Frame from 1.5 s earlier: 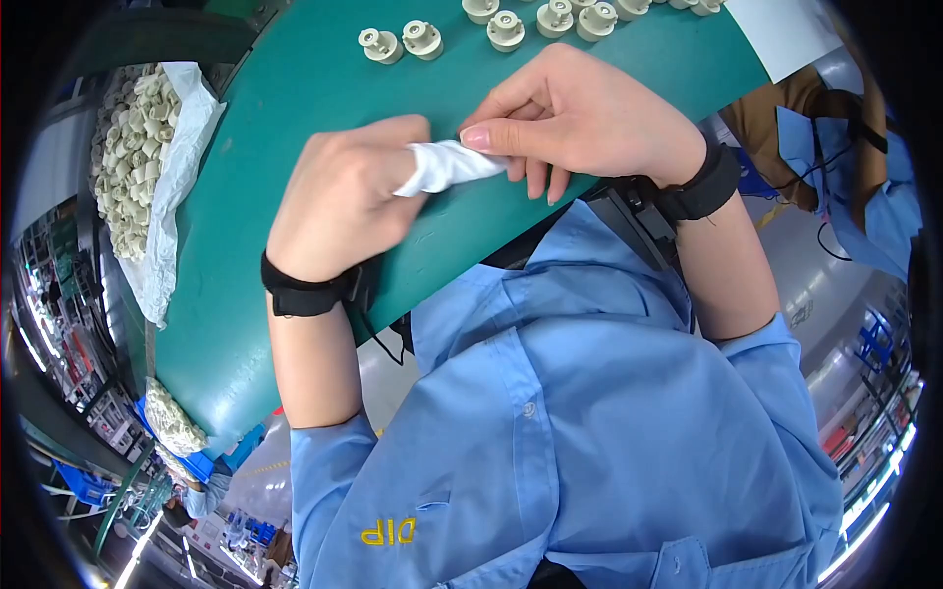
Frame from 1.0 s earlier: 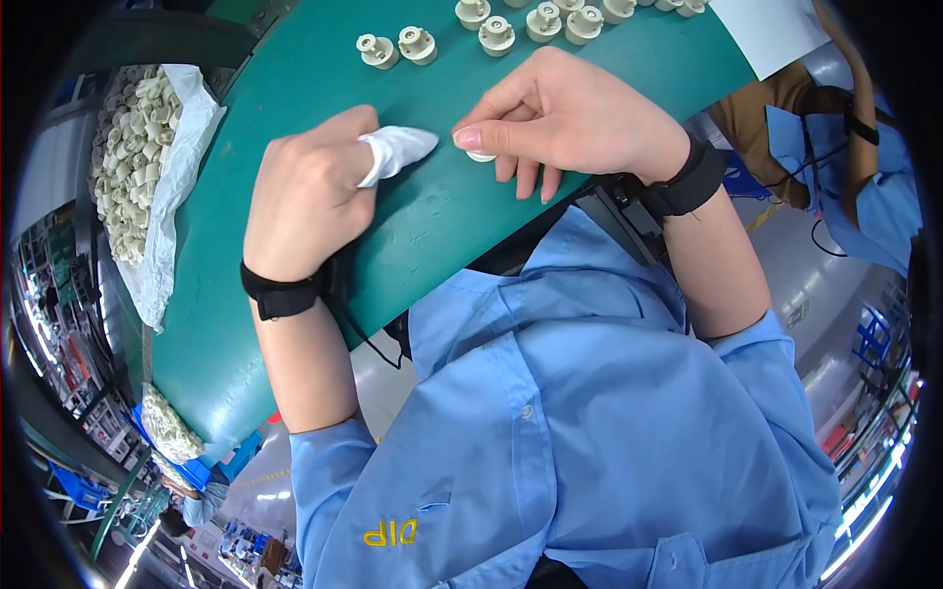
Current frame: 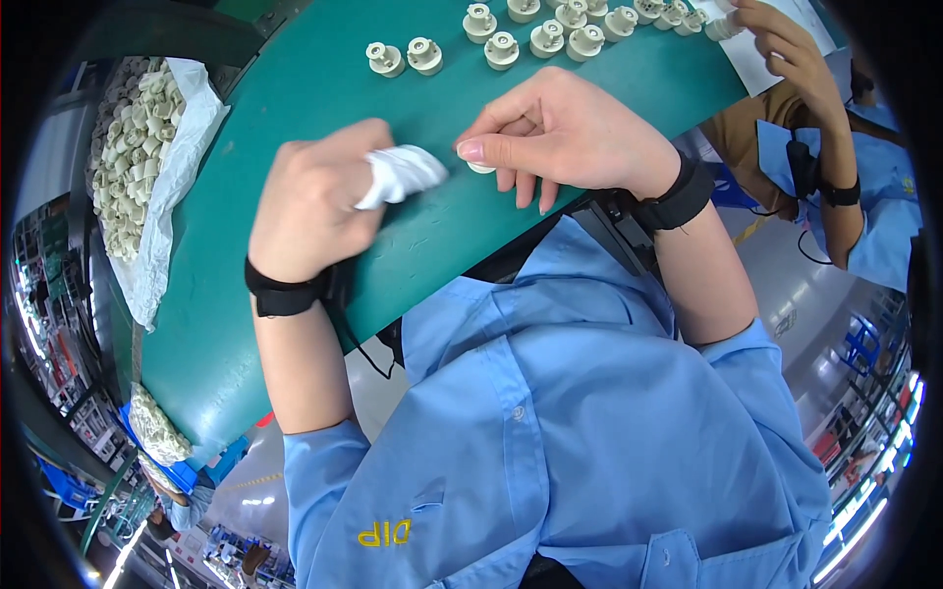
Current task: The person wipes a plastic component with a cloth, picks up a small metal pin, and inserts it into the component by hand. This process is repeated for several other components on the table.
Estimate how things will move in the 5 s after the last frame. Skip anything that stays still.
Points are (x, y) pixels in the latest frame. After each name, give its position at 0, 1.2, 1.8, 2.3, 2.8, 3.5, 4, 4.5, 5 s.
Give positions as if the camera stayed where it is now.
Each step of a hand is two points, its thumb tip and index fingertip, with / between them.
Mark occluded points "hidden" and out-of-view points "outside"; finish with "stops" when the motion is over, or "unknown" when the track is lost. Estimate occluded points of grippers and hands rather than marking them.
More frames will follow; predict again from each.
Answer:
white wiping cloth: (399, 174) (415, 183) (461, 191) (418, 175) (422, 178) (467, 202) (422, 166) (420, 183) (444, 187)
left hand: (369, 183)/(381, 178) (390, 191)/(385, 189) (418, 202)/(409, 205) (391, 195)/(384, 195) (396, 194)/(390, 194) (427, 210)/(417, 216) (395, 186)/(389, 186) (384, 190)/(378, 191) (408, 198)/(402, 199)
right hand: (464, 151)/(463, 160) (470, 160)/(471, 167) (468, 163)/(466, 168) (465, 170)/(469, 173) (470, 170)/(463, 173) (466, 147)/(471, 153) (469, 152)/(469, 154) (470, 153)/(484, 161) (466, 159)/(487, 166)

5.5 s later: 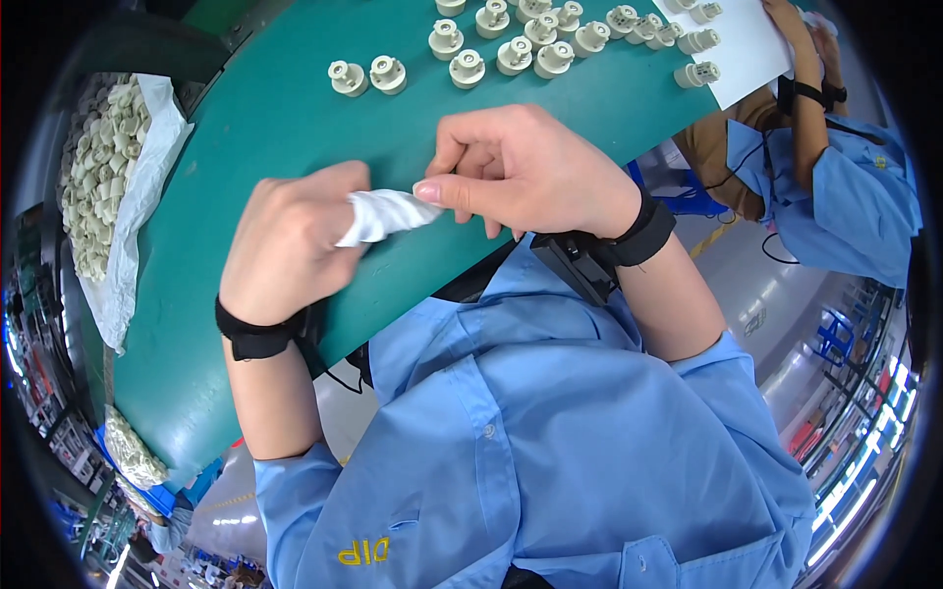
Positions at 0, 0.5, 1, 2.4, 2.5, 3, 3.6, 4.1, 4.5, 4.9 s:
white wiping cloth: (385, 215) (377, 220) (381, 212) (258, 137) (259, 138) (254, 143) (262, 144) (287, 194) (340, 215) (402, 234)
cream plastic socket: (433, 200) (434, 190) (432, 199) (596, 76) stops
cream plastic socket: (697, 75) (697, 75) (697, 75) (697, 75) (697, 75) (687, 74) (675, 82) (465, 183) (435, 193) (435, 207)
left hand: (354, 232)/(362, 222) (356, 233)/(348, 228) (351, 230)/(354, 217) (261, 140)/(271, 122) (263, 141)/(273, 123) (263, 151)/(269, 130) (269, 154)/(276, 134) (324, 224)/(334, 195) (383, 259)/(361, 252) (413, 247)/(402, 237)
right hand: (426, 199)/(448, 195) (423, 203)/(447, 193) (427, 193)/(449, 186) (716, 50)/(706, 73) (708, 50)/(694, 76) (701, 55)/(693, 82) (694, 67)/(665, 80) (463, 177)/(466, 181) (427, 198)/(430, 198) (421, 199)/(427, 200)

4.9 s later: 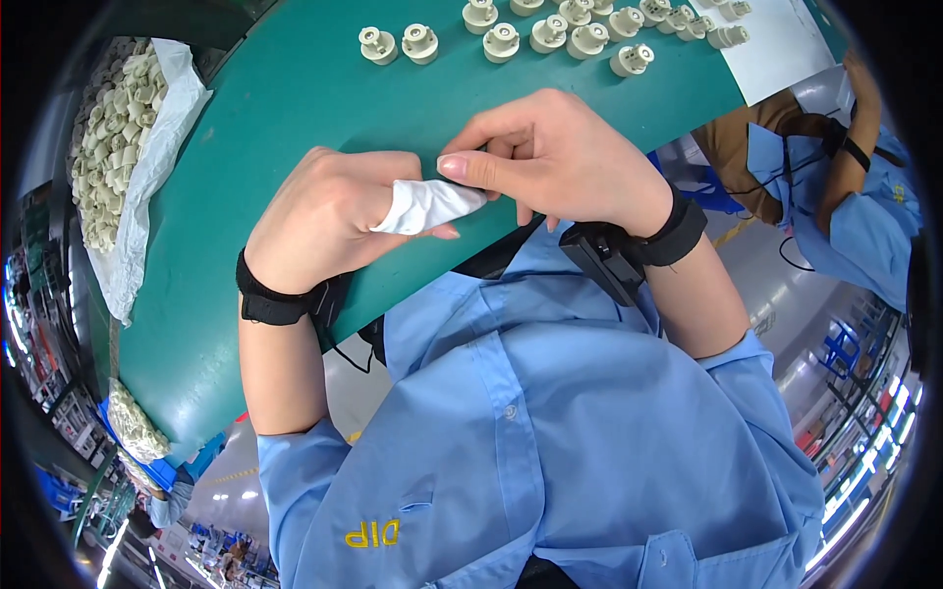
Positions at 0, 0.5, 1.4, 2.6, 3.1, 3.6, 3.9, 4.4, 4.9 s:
white wiping cloth: (427, 205) (387, 186) (379, 177) (389, 211) (417, 219) (402, 214) (405, 205) (441, 206) (416, 194)
cream plastic socket: (466, 177) (465, 172) (457, 174) (454, 187) (457, 189) (457, 192) (447, 195) (458, 192) (453, 199)
left hand: (437, 219)/(428, 208) (372, 190)/(379, 184) (356, 181)/(367, 174) (359, 214)/(366, 204) (375, 218)/(384, 210) (370, 222)/(373, 213) (381, 214)/(378, 209) (388, 218)/(387, 213) (380, 209)/(372, 208)
right hand: (450, 170)/(454, 173) (451, 171)/(457, 168) (445, 162)/(454, 167) (437, 174)/(452, 181) (439, 180)/(459, 187) (441, 186)/(451, 185) (440, 190)/(455, 181) (446, 183)/(451, 185) (446, 179)/(449, 186)

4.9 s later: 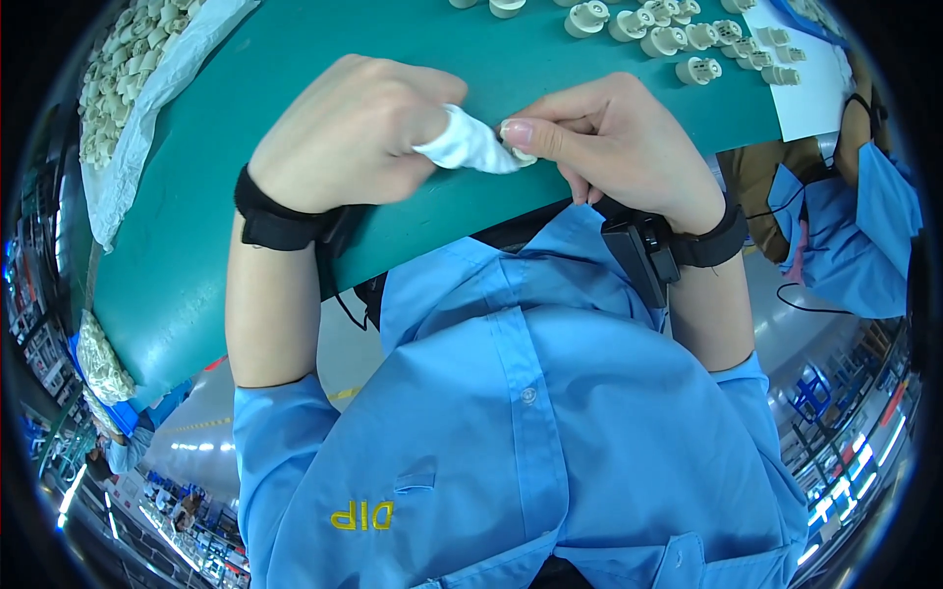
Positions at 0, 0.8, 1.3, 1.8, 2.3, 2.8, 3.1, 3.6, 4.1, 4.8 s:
white wiping cloth: (469, 143) (483, 165) (463, 148) (457, 163) (464, 163) (446, 129) (450, 161) (452, 136) (441, 128) (439, 162)
left hand: (425, 152)/(419, 147) (428, 161)/(427, 151) (432, 162)/(447, 147) (418, 166)/(421, 155) (416, 166)/(421, 156) (414, 145)/(418, 134) (398, 169)/(387, 154) (402, 151)/(398, 142) (402, 138)/(393, 132) (399, 148)/(419, 152)
right hand: (507, 134)/(500, 145) (516, 149)/(511, 145) (514, 148)/(514, 151) (514, 158)/(511, 161) (517, 158)/(515, 163) (525, 139)/(504, 147) (528, 130)/(508, 136) (512, 160)/(504, 142) (512, 137)/(508, 139) (507, 147)/(488, 139)

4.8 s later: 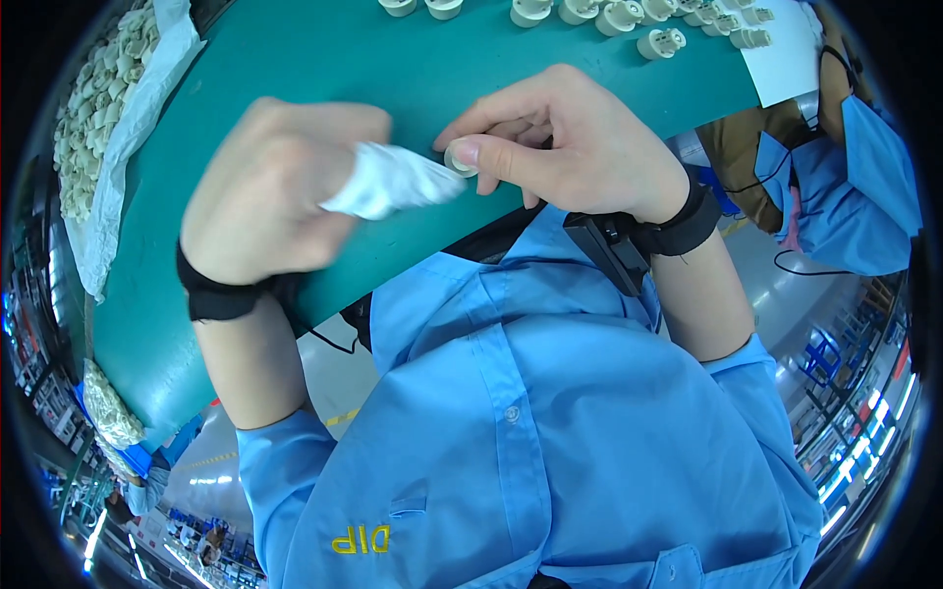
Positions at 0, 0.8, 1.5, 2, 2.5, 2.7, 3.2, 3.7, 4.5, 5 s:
white wiping cloth: (392, 181) (225, 53) (220, 61) (218, 71) (222, 79) (221, 78) (215, 85) (218, 65) (380, 154) (440, 167)
cream plastic socket: (463, 158) (464, 165) (469, 53) (474, 47) stops
cream plastic socket: (750, 38) (750, 38) (750, 38) (750, 38) (750, 38) (752, 42) (746, 39) (508, 150) (462, 132) (457, 131)
left hand: (350, 173)/(369, 174) (231, 64)/(243, 31) (238, 61)/(240, 38) (235, 74)/(238, 47) (237, 83)/(240, 57) (235, 84)/(238, 57) (230, 90)/(234, 64) (239, 68)/(247, 54) (361, 156)/(375, 147) (373, 176)/(386, 169)
right hand: (460, 154)/(441, 149) (465, 163)/(448, 152) (473, 47)/(470, 31) (790, 43)/(777, 45) (759, 25)/(725, 36) (755, 27)/(725, 39) (759, 27)/(735, 37) (521, 117)/(499, 138) (440, 112)/(452, 129) (433, 110)/(448, 131)

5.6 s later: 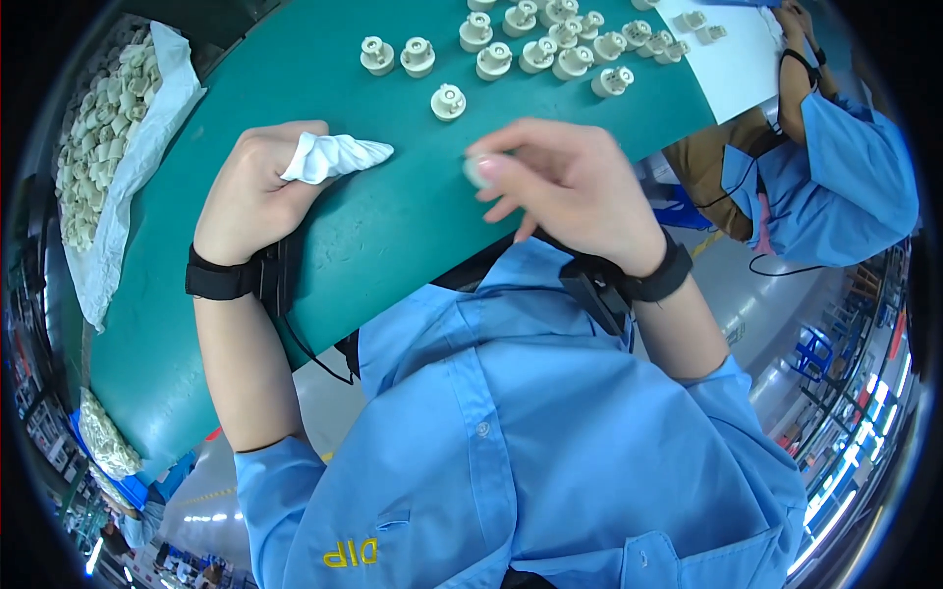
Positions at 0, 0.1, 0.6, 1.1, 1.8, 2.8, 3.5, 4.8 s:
white wiping cloth: (334, 156) (327, 142) (297, 136) (304, 136) (309, 140) (317, 135) (327, 131) (312, 135)
cream plastic socket: (480, 171) (535, 126) (525, 83) stops
pair of cream plastic sockets: (700, 28) (700, 28) (700, 28) (700, 28) (701, 29) (671, 6) outside outside
left hand: (324, 174)/(344, 161) (322, 171)/(342, 152) (309, 152)/(317, 132) (313, 153)/(321, 142) (320, 159)/(328, 152) (333, 156)/(341, 140) (342, 152)/(348, 135) (326, 154)/(340, 140)
right hand: (479, 162)/(472, 162) (524, 125)/(513, 122) (576, 76)/(584, 71) (722, 23)/(706, 36) (706, 22)/(703, 33) (652, 19)/outside outside (678, 84)/(689, 72)

